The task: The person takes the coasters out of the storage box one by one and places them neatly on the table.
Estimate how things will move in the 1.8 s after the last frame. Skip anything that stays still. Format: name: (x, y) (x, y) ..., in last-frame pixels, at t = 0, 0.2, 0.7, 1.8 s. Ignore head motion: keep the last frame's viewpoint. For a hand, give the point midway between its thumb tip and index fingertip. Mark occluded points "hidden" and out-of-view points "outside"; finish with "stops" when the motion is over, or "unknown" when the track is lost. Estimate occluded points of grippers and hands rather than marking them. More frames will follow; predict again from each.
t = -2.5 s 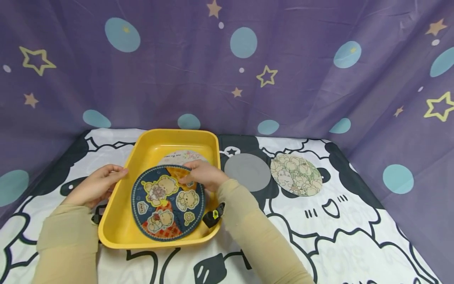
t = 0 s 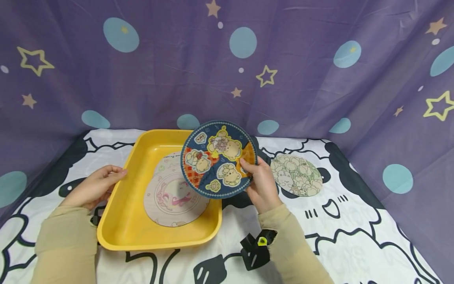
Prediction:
blue cartoon sheep coaster: (219, 159) (223, 160) (238, 161) (263, 155)
right hand: (236, 155) (241, 156) (255, 158) (278, 155)

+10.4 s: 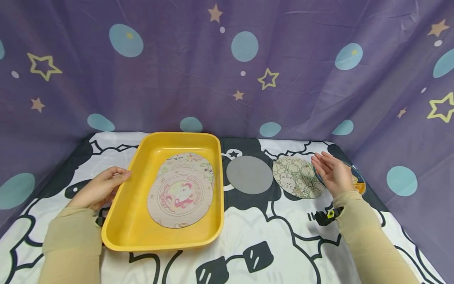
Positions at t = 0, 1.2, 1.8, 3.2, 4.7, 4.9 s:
right hand: (318, 153) (279, 148) (263, 147) (240, 144) (201, 134) (196, 133)

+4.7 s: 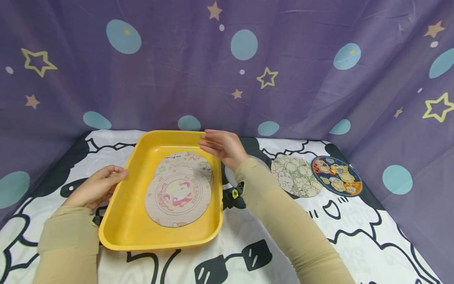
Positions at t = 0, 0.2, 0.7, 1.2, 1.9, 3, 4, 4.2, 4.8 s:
right hand: (200, 132) (195, 132) (189, 135) (183, 142) (179, 152) (178, 168) (181, 173) (181, 174) (178, 174)

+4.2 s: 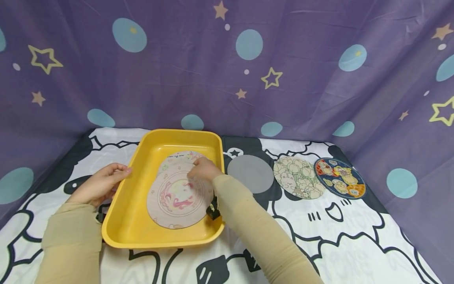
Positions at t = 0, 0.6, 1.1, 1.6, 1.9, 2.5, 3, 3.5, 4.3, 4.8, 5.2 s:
pink unicorn coaster: (179, 198) (176, 200) (173, 196) (174, 188) (178, 186) (191, 176) (202, 171) (212, 168) (228, 169) (234, 173) (240, 176)
right hand: (184, 173) (181, 173) (176, 171) (176, 165) (181, 165) (196, 160) (208, 157) (220, 156) (238, 159) (246, 165) (252, 169)

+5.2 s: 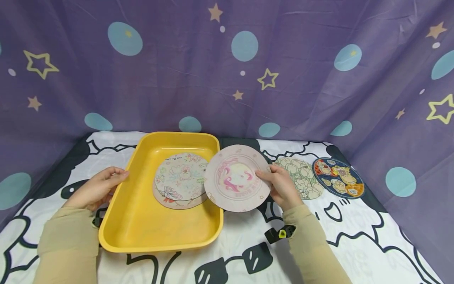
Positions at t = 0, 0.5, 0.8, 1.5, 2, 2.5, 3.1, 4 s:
pink unicorn coaster: (238, 177) (242, 182) (246, 183) (251, 187) (253, 188) (255, 189) (256, 190) (255, 199)
right hand: (250, 170) (255, 173) (260, 174) (263, 176) (264, 177) (265, 177) (266, 179) (262, 186)

